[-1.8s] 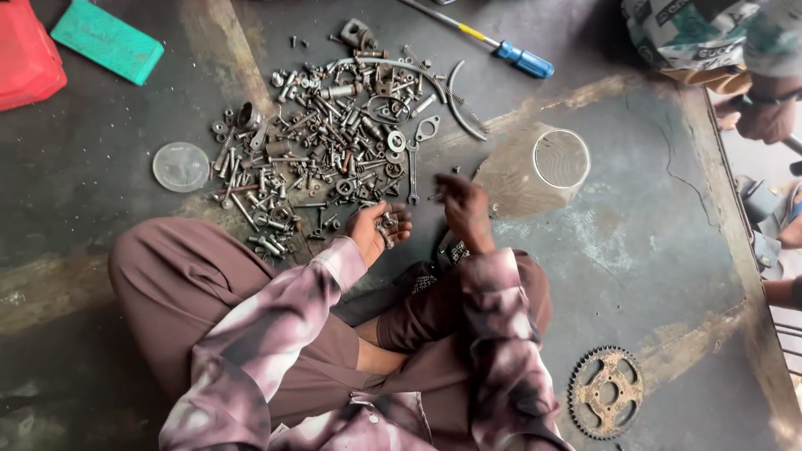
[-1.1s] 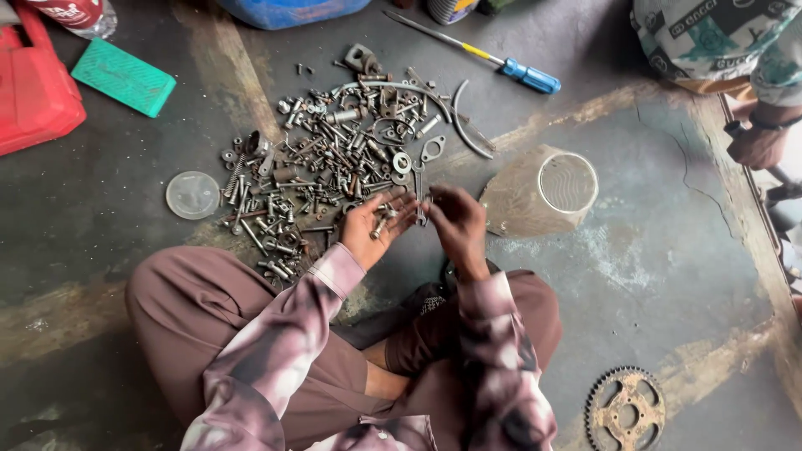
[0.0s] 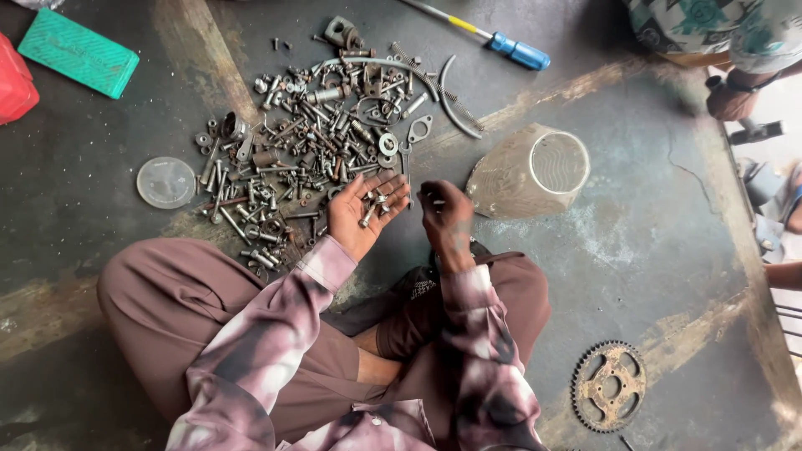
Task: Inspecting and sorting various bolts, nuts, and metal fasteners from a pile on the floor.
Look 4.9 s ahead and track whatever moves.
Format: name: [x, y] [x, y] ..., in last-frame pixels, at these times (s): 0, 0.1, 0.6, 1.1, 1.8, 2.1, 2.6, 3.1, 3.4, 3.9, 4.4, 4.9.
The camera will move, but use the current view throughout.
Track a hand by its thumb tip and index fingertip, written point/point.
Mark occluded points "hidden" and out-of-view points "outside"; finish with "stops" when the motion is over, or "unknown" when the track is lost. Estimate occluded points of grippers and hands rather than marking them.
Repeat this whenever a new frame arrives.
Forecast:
long silver bolt: [368, 215] [368, 217] [376, 221] [375, 227] [383, 232] [385, 233] [382, 233] [382, 233] [382, 235] [383, 239] [376, 236] hidden
steel hex nut: [382, 207] [382, 209] [390, 214] [389, 212] [394, 217] [398, 217] [394, 219] [486, 202] [556, 188] hidden hidden hidden
left hand: [357, 175]/[389, 175] [358, 178]/[389, 177] [365, 180]/[396, 183] [368, 189]/[401, 191] [375, 193]/[410, 199] [376, 192]/[412, 197] [373, 190]/[412, 194] [370, 189]/[409, 196] [374, 190]/[412, 199] [370, 186]/[417, 200] [372, 190]/[401, 203] [401, 212]/[407, 211]
right hand: [420, 199]/[424, 192] [446, 192]/[452, 183] [549, 187]/[567, 183] [396, 234]/[396, 217] [543, 181]/[558, 175] [431, 223]/[435, 204] [405, 227]/[404, 211] [449, 206]/[456, 201] [546, 187]/[549, 197] [404, 230]/[400, 214] [399, 232]/[397, 215] [411, 216]/[419, 193]

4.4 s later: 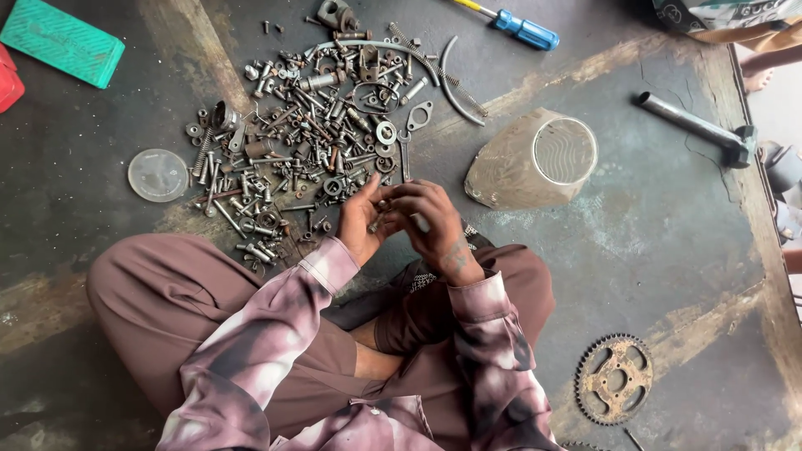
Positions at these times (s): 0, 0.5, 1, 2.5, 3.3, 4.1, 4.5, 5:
left hand: [370, 176]/[400, 190] [400, 199]/[407, 198] [399, 199]/[405, 204] [380, 183]/[405, 197] [373, 179]/[415, 190] [366, 177]/[405, 181] [368, 179]/[408, 182] [363, 175]/[411, 180]
right hand: [397, 222]/[394, 204] [410, 205]/[418, 181] [411, 213]/[413, 196] [523, 199]/[530, 195] [412, 221]/[410, 200] [435, 197]/[438, 195] [545, 197]/[550, 198] [527, 192]/[532, 193]

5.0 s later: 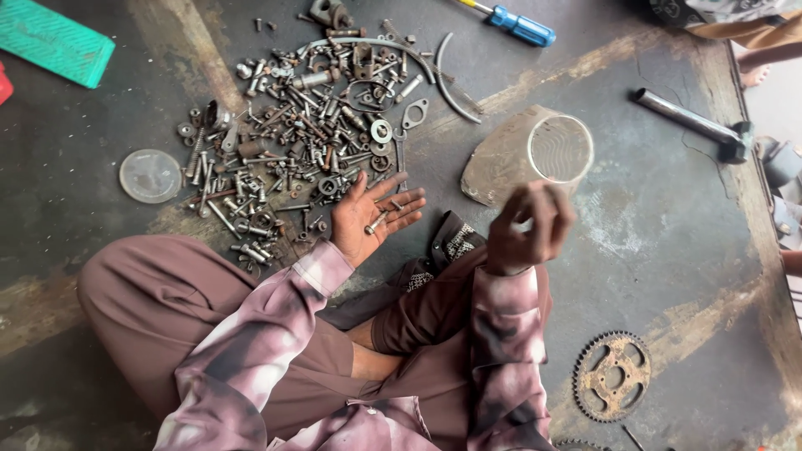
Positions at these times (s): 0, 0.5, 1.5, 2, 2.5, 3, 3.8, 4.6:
short dark bolt: [396, 205] [390, 208] [543, 167] hidden hidden hidden hidden hidden
left hand: [357, 172]/[406, 176] [347, 168]/[400, 166] [352, 171]/[406, 169] [339, 167]/[402, 164] [343, 162]/[375, 171] [322, 156]/[344, 161] [354, 160]/[360, 169] [369, 178]/[372, 175]
right hand: [523, 186]/[528, 187] [397, 216]/[396, 200] [535, 170]/[546, 167] [393, 232]/[382, 214] [556, 178]/[565, 181] [399, 205]/[394, 185] [390, 195]/[390, 188] [394, 191]/[393, 191]

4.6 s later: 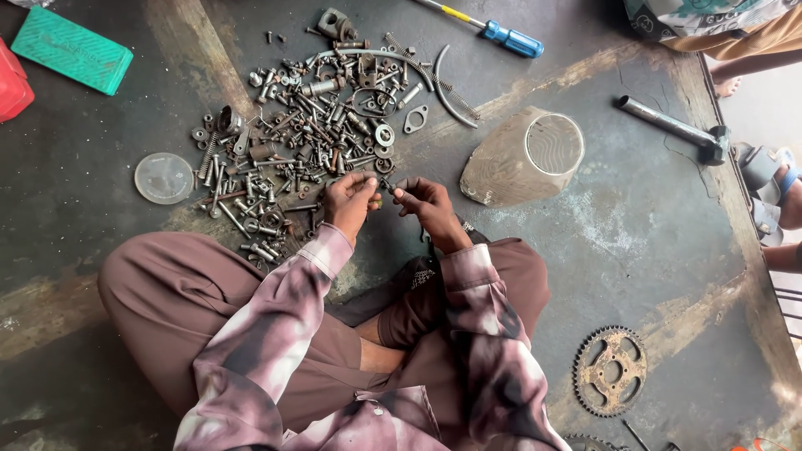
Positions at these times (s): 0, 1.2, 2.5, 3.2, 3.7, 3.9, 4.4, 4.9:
thin dark screw: [387, 188] hidden [398, 181] [392, 181] [388, 180] [390, 180] [400, 188] [373, 173]
left hand: [373, 180]/[376, 178] [374, 183]/[367, 190] [390, 182]/[390, 181] [386, 189]/[388, 178] [376, 188]/[381, 177] [378, 188]/[382, 178] [386, 192]/[391, 184] [372, 179]/[374, 174]
right hand: [397, 193]/[395, 193] [398, 187]/[402, 183] [399, 188]/[403, 168] [412, 194]/[407, 180] [400, 190]/[403, 176] [403, 192]/[404, 176] [417, 200]/[418, 182] [410, 194]/[407, 188]

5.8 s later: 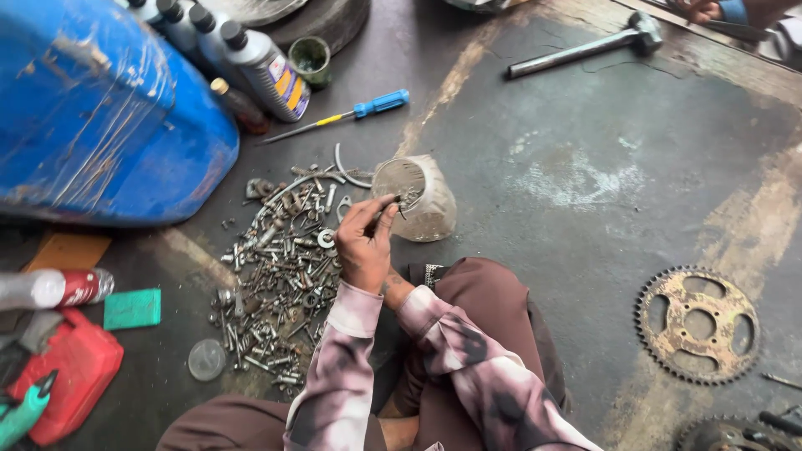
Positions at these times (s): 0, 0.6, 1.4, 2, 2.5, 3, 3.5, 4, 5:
large silver washer: [327, 238] [327, 238] [327, 238] [327, 238] [344, 244] [354, 278] [350, 286] [341, 284] [351, 276]
large metal cap nut: [349, 307] [349, 307] [335, 265] [326, 270] [337, 271] [351, 285] [351, 288] [347, 286] [358, 277]
left hand: [392, 206]/[386, 196] [310, 306]/[310, 298] [311, 281]/[318, 271] [299, 273]/[310, 272] [329, 284]/[317, 266] [345, 297]/[333, 271] [347, 297]/[336, 274] [342, 295]/[334, 271] [330, 286]/[339, 275]
right hand: [381, 236]/[378, 227] [350, 274]/[345, 269] [337, 269]/[332, 250] [320, 264]/[303, 231] [335, 244]/[334, 237] [345, 279]/[343, 269] [339, 283]/[341, 280] [328, 315]/[320, 282] [336, 289]/[332, 270]

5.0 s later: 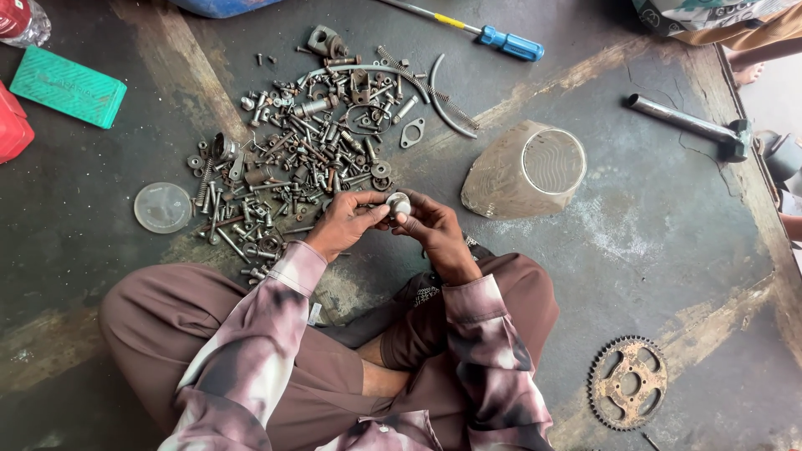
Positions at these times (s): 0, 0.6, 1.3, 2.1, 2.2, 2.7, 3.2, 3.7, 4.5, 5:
large silver washer: [397, 205] [399, 203] [565, 179] hidden hidden hidden hidden hidden hidden hidden
large metal cap nut: [399, 208] [402, 204] [557, 184] hidden hidden hidden hidden hidden hidden hidden
pile of bolts, nuts and fasteners: [294, 159] [294, 159] [294, 159] [294, 159] [294, 159] [294, 159] [296, 156] [295, 156] [284, 160] [332, 187]
left hand: [387, 209]/[394, 201] [384, 197]/[398, 199] [387, 200]/[386, 199] [373, 223]/[372, 215] [365, 227]/[363, 214] [306, 195]/[306, 192] [301, 201]/[279, 174] [300, 200]/[278, 171] [273, 166]/[200, 172] [243, 169]/[175, 188]
right hand: [399, 218]/[395, 193] [404, 212]/[400, 191] [543, 183]/[592, 181] [553, 187]/[562, 175] [536, 195]/[545, 189] [343, 286]/[324, 269] [335, 279]/[318, 267] [300, 273]/[287, 258] [339, 240]/[312, 220] [391, 244]/[392, 216]

